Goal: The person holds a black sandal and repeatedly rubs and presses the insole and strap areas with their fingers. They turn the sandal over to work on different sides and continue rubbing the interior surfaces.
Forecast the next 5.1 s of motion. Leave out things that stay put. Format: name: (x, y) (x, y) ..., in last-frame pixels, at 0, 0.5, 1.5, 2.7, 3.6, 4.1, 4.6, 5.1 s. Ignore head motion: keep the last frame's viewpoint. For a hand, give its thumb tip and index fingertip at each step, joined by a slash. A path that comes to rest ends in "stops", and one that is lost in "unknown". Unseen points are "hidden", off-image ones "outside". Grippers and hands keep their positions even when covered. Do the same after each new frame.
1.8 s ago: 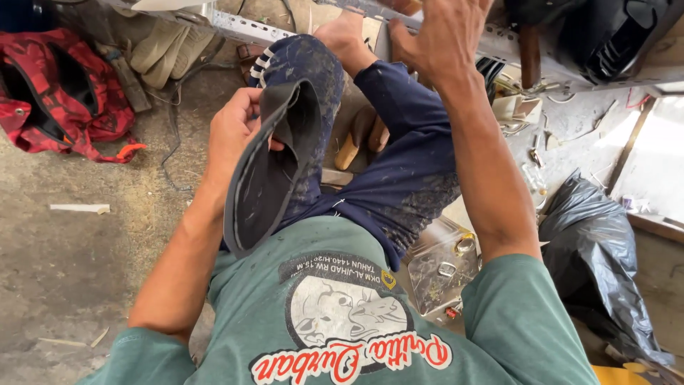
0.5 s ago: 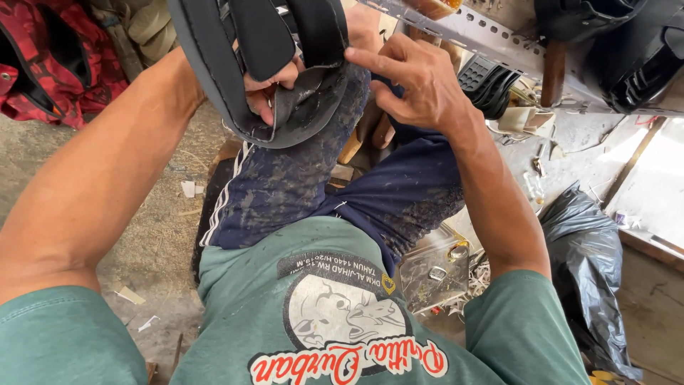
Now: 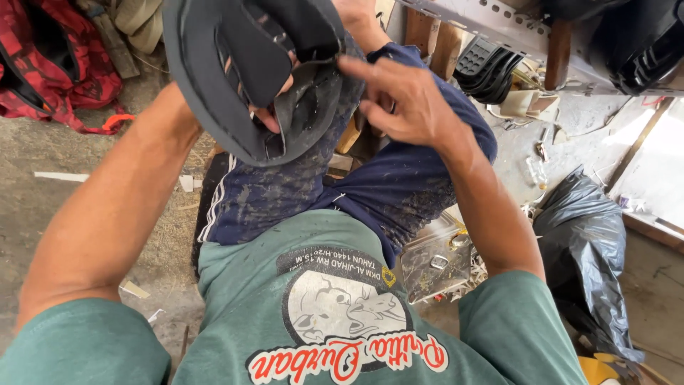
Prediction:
black sandal upper: (256, 73) (240, 94) (269, 138) (249, 125) (279, 176) (272, 150) (276, 178) (270, 184)
left hand: (318, 92)/(306, 72) (351, 103)/(346, 85) (278, 96)/(282, 70) (273, 84)/(277, 54) (294, 122)/(279, 151) (279, 121)/(275, 132) (288, 140)/(285, 156) (295, 148)/(268, 168)
right hand: (368, 102)/(343, 65) (348, 152)/(334, 117) unknown

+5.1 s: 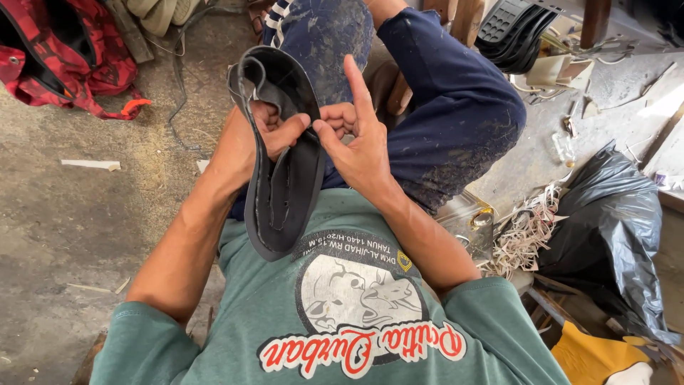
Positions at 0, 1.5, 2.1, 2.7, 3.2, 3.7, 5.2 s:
black sandal upper: (280, 155) (293, 133) (280, 127) (277, 126) (316, 92) (226, 134) (228, 115)
left hand: (304, 117)/(277, 138) (293, 95)/(293, 79) (286, 73)/(287, 65) (284, 77)/(290, 63) (287, 57)/(278, 61) (281, 89)/(295, 64) (216, 92)/(278, 87)

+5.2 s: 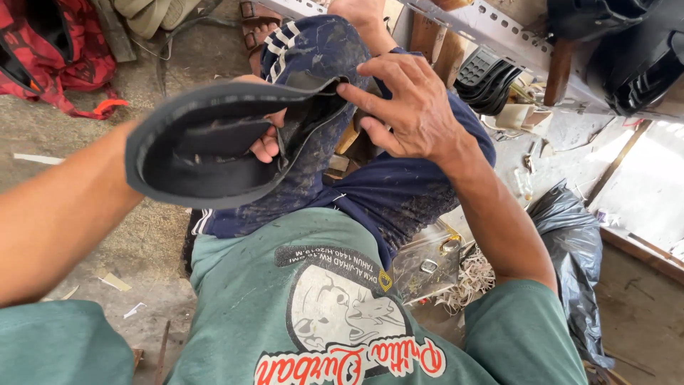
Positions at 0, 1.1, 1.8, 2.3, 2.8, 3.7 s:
black sandal upper: (230, 144) (285, 142) (284, 144) (288, 144) (298, 150) (284, 150)
left hand: (223, 124)/(279, 120) (297, 91)/(303, 78) (296, 83)/(305, 89) (297, 97)/(297, 88) (295, 111)/(291, 116) (287, 128)/(284, 110)
right hand: (364, 124)/(343, 87) outside (347, 132)/(329, 112) (373, 145)/(364, 125) unknown

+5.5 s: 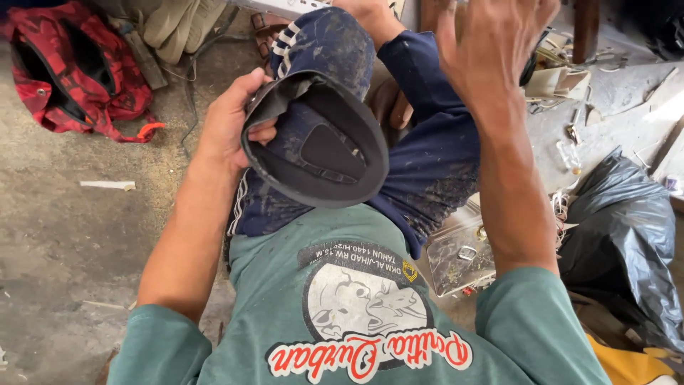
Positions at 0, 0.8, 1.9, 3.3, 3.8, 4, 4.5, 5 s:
black sandal upper: (316, 141) (298, 133) (297, 132) (326, 134) (321, 130) (320, 124) stops
left hand: (262, 73)/(269, 86) (262, 75)/(274, 85) (267, 77)/(276, 82) (276, 63)/(286, 72) (277, 66)/(287, 72) (278, 67)/(288, 73) (275, 68)/(281, 80) (267, 82)/(268, 106)
right hand: (452, 8)/outside (304, 138)/(289, 118) (301, 136)/(288, 110) (448, 27)/outside (299, 169)/(281, 145) (293, 164)/(276, 124) (296, 165)/(285, 142) (308, 133)/(288, 105)

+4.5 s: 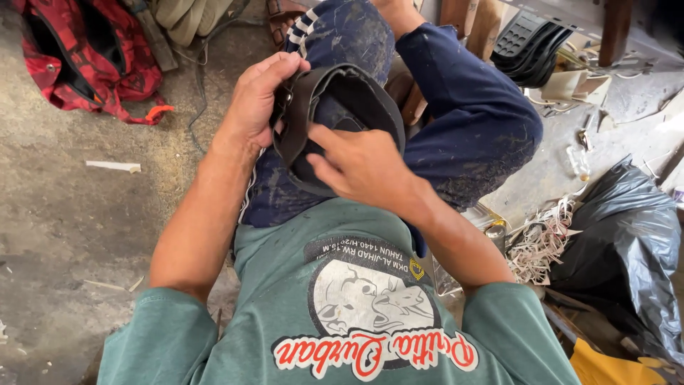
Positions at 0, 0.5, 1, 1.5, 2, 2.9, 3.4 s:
black sandal upper: (333, 115) (335, 114) (339, 114) (332, 129) (330, 110) (292, 121) (319, 92)
left hand: (298, 57)/(303, 69) (289, 71)/(288, 95) (277, 60)/(280, 88) (284, 58)/(299, 71) (250, 134)/(308, 118) (317, 89)/(329, 72) (274, 73)/(312, 69)
right hand: (314, 157)/(304, 133) (326, 125)/(309, 95) (307, 149)/(290, 113) (362, 123)/(403, 74) (386, 98)/(438, 51) (332, 100)/(363, 53) (376, 62)/(447, 11)

